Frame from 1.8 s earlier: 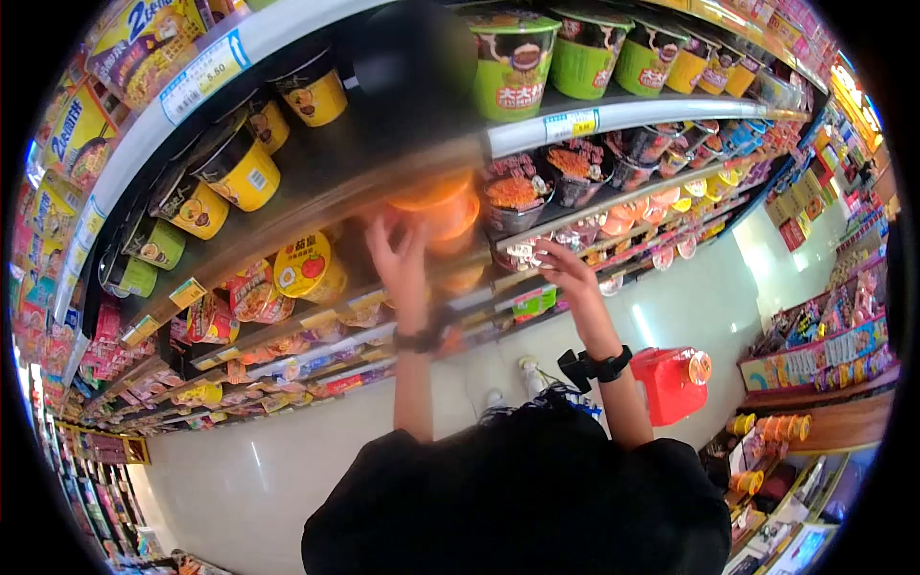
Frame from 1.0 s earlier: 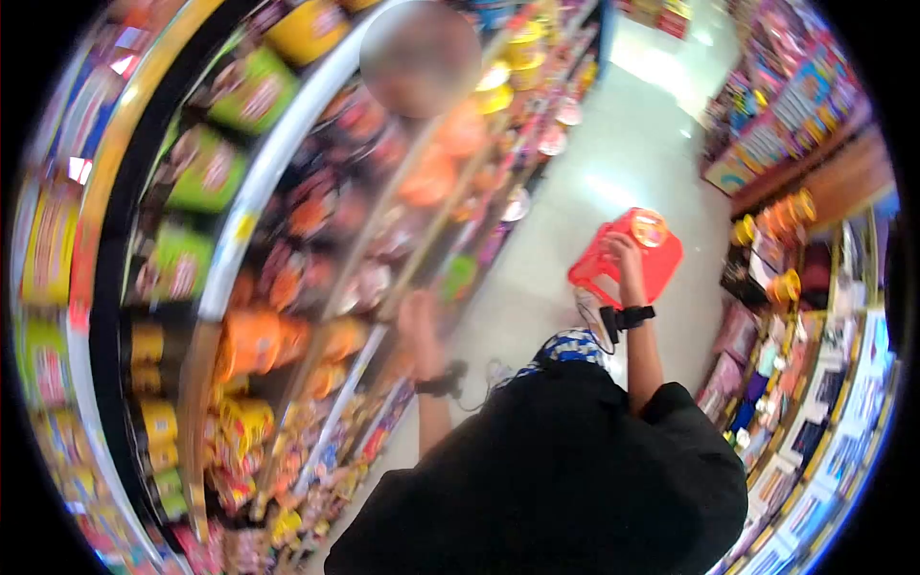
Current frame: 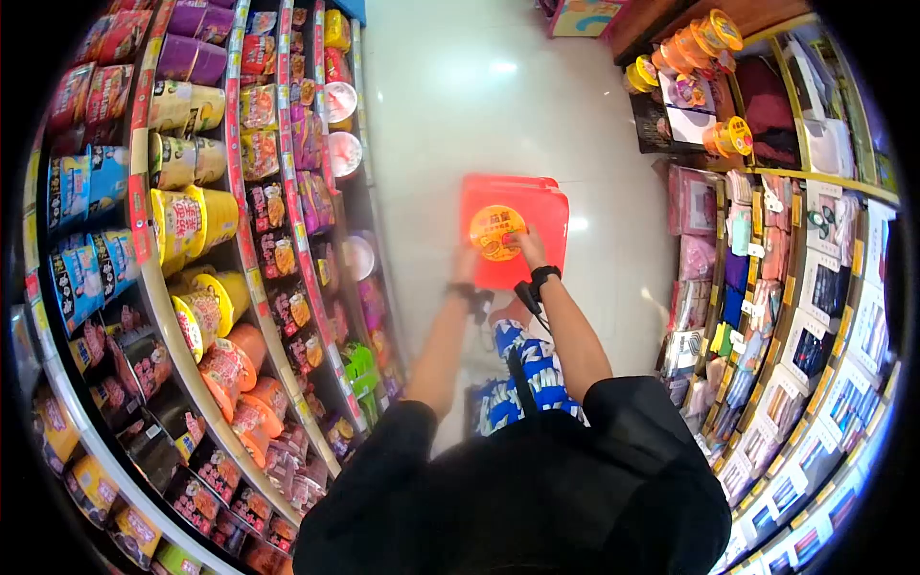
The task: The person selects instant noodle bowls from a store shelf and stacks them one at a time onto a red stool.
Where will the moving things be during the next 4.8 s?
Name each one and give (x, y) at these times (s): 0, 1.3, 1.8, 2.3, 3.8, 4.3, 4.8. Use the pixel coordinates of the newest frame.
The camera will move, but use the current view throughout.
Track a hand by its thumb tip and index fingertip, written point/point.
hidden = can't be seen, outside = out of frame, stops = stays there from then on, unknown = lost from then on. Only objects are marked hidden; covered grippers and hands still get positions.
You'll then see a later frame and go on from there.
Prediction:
orange instant noodle bowl: (497, 233) (399, 536) outside outside outside stops
left hand: (479, 239)/(477, 230) (415, 553)/(405, 545) outside outside outside outside outside
right hand: (510, 231)/(515, 222) (396, 530)/(386, 519) outside outside outside outside outside

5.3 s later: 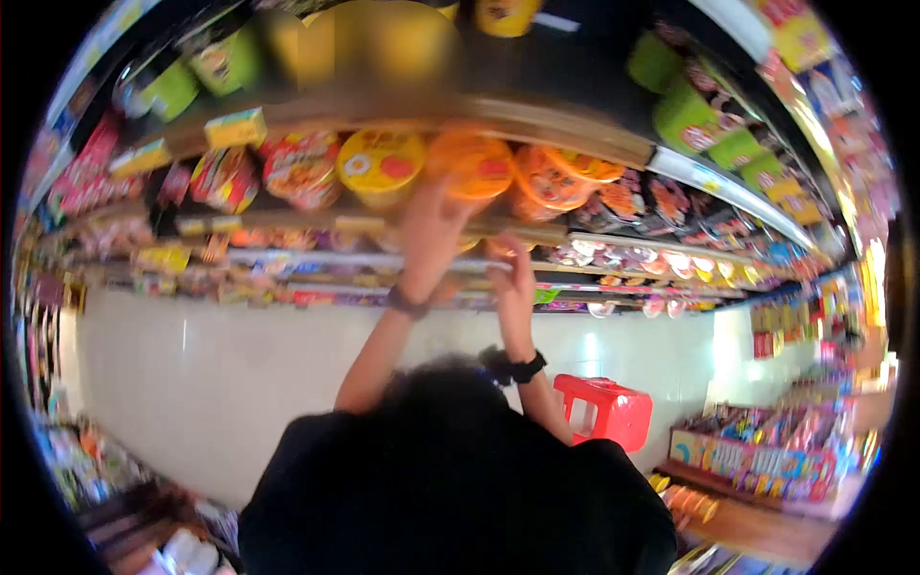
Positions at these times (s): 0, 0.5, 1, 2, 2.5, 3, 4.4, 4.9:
black instant noodle bowl: (621, 197) (621, 197) (621, 197) (623, 194) (647, 214) (699, 288) (643, 429) (642, 430)
left hand: (465, 208)/(448, 174) (467, 330)/(472, 323) (549, 339)/(554, 333) (615, 219)/(601, 204) (622, 251)/(606, 220) (673, 313)/(667, 278) (637, 419)/(638, 415) (666, 399)/(659, 398)
right hand: (491, 273)/(505, 238) (533, 375)/(539, 355) (600, 401)/(601, 387) (636, 222)/(636, 208) (668, 250)/(682, 224) (702, 330)/(720, 302) (650, 437)/(646, 439) (648, 451)/(644, 448)

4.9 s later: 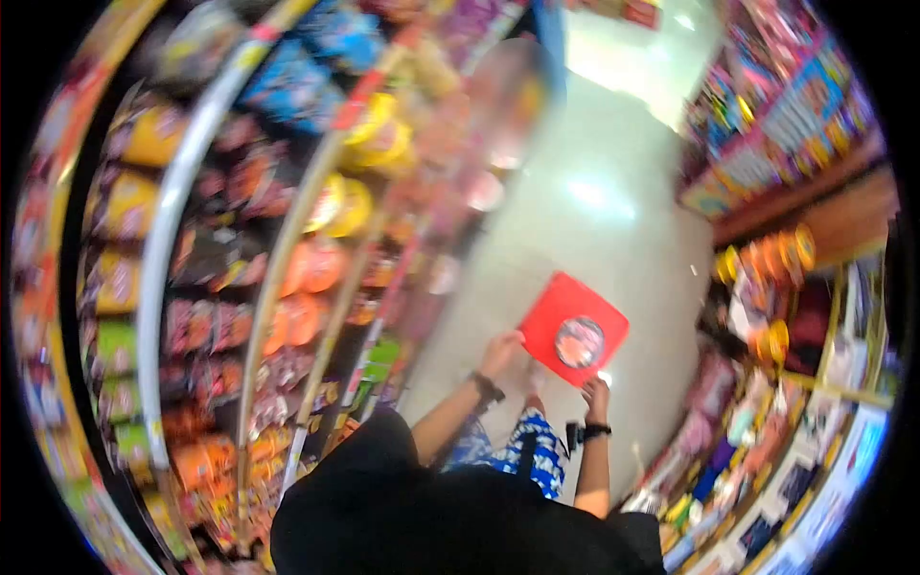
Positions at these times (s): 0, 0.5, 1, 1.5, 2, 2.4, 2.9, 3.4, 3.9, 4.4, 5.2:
black instant noodle bowl: (243, 355) (243, 355) (242, 343) (238, 361) (291, 374) (476, 360) (577, 353) (585, 345) stops
black instant noodle bowl: (194, 323) (194, 323) (194, 323) (194, 323) (194, 323) (194, 323) (194, 323) (194, 323) (194, 323) (194, 323) (178, 349)
left hand: (517, 337)/(521, 333) (309, 392)/(307, 382) (197, 419)/(200, 406) (197, 432)/(194, 420) (237, 441)/(230, 419) (435, 389)/(440, 370) (550, 361)/(553, 349) (562, 345)/(565, 335) (446, 350)/(453, 338) (215, 392)/(209, 379) (158, 387)/(156, 369)
right hand: (593, 378)/(591, 373) (436, 340)/(431, 330) (210, 410)/(207, 388) (214, 419)/(204, 393) (277, 441)/(268, 409) (478, 410)/(504, 391) (588, 377)/(606, 368) (597, 369)/(616, 362) (538, 375)/(532, 378) (317, 362)/(311, 355) (165, 368)/(158, 330)

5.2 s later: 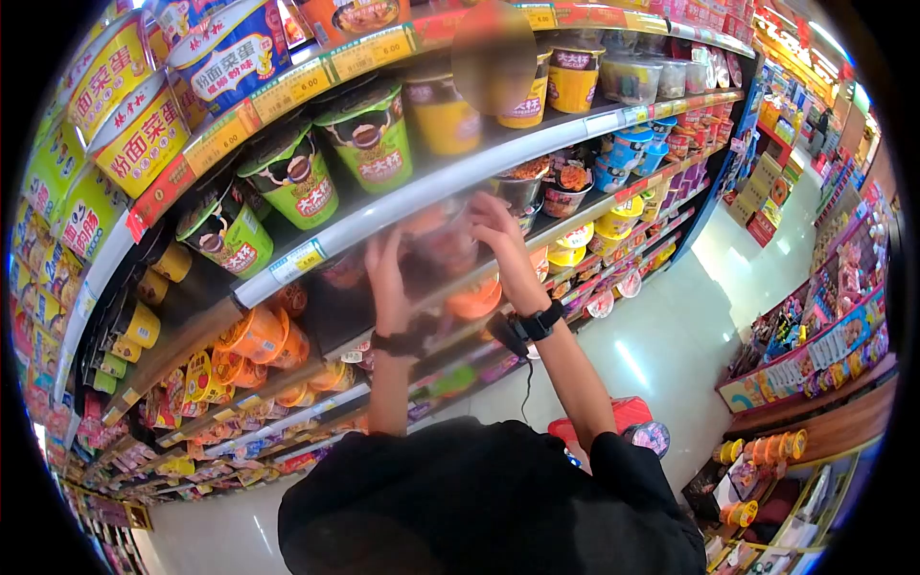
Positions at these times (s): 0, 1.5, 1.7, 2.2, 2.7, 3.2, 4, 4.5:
black instant noodle bowl: (436, 226) (639, 421) (655, 439) (655, 444) (652, 442) (662, 442) stops
black instant noodle bowl: (448, 256) (448, 256) (448, 256) (448, 256) (448, 256) (448, 256) (448, 256) (446, 230)
left hand: (395, 232)/(391, 215) (636, 406)/(639, 395) (657, 423)/(661, 415) (659, 428)/(661, 423) (659, 427)/(659, 419) (612, 376)/(612, 367) (409, 283)/(404, 270) (410, 248)/(407, 236)
right hand: (473, 228)/(475, 195) (660, 441)/(666, 433) (671, 458)/(676, 451) (675, 460)/(681, 453) (669, 459)/(673, 453) (683, 448)/(682, 443) (521, 304)/(511, 294) (465, 261)/(468, 236)

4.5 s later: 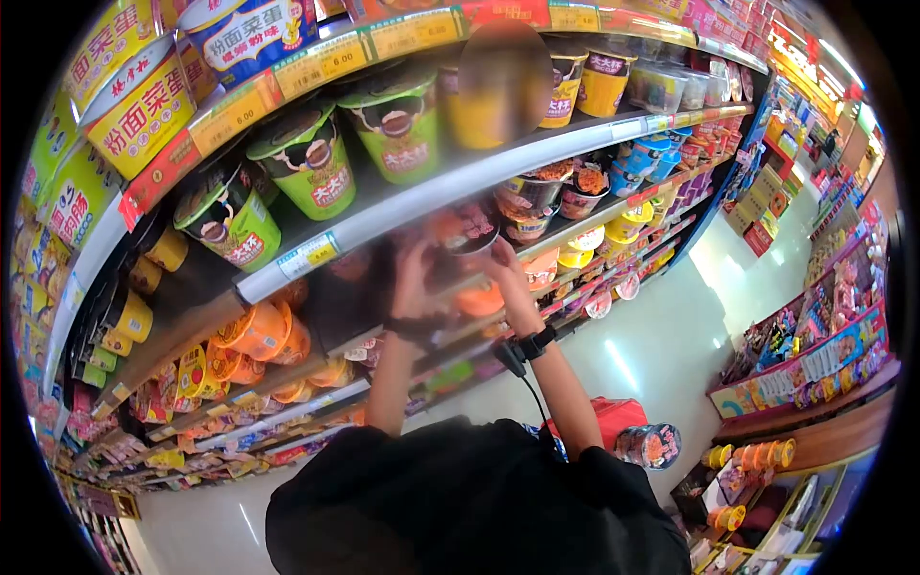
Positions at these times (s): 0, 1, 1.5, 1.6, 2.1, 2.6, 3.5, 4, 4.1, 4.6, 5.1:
black instant noodle bowl: (463, 227) (587, 367) (671, 423) (679, 434) (679, 451) (677, 445) (677, 445) (677, 445) (677, 445) hidden hidden
black instant noodle bowl: (349, 264) (349, 264) (349, 264) (349, 264) (349, 264) (349, 264) (349, 264) (349, 264) (349, 264) (350, 265) (331, 275)
left hand: (425, 244)/(421, 230) (563, 361)/(565, 346) (656, 410)/(658, 398) (667, 419)/(668, 409) (675, 439)/(677, 431) (673, 432)/(673, 421) (594, 361)/(594, 350) (429, 319)/(428, 305) (380, 304)/(371, 288) (293, 256)/(280, 252) (287, 273)/(283, 259)
right hand: (487, 262)/(489, 236) (616, 394)/(631, 366) (690, 449)/(702, 435) (693, 458)/(704, 447) (687, 471)/(699, 461) (685, 465)/(696, 455) (695, 411)/(699, 402) (545, 323)/(540, 312) (497, 301)/(491, 290) (362, 223)/(365, 217) (352, 252)/(353, 235)

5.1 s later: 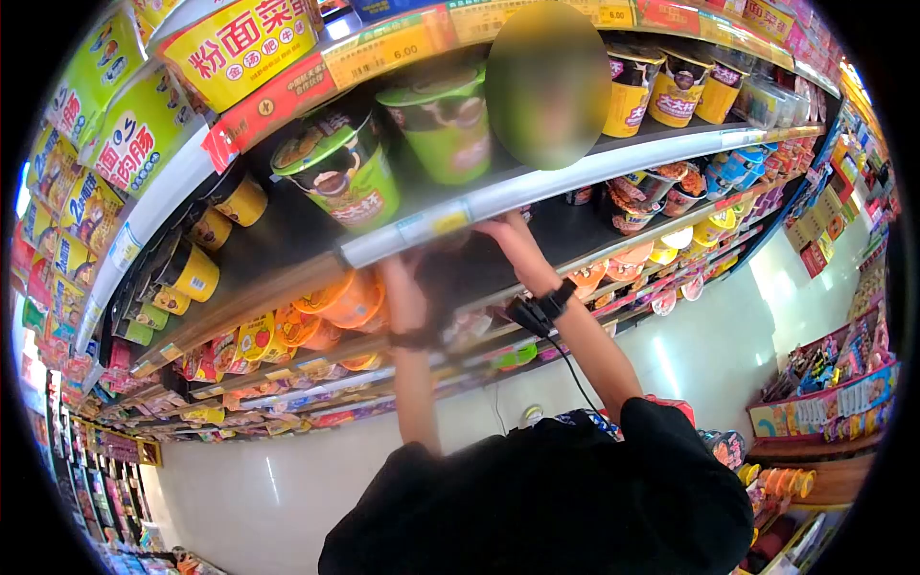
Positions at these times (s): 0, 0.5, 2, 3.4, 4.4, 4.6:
black instant noodle bowl: (443, 244) (483, 269) (748, 457) stops
left hand: (395, 238)/(388, 222) (453, 304)/(440, 286) (745, 450)/(742, 445) (674, 401)/(675, 392) (448, 298)/(446, 280) (429, 262)/(422, 246)
right hand: (473, 223)/(471, 205) (534, 293)/(531, 260) (749, 479)/(757, 474) (752, 476)/(757, 468) (535, 282)/(525, 269) (491, 243)/(489, 232)

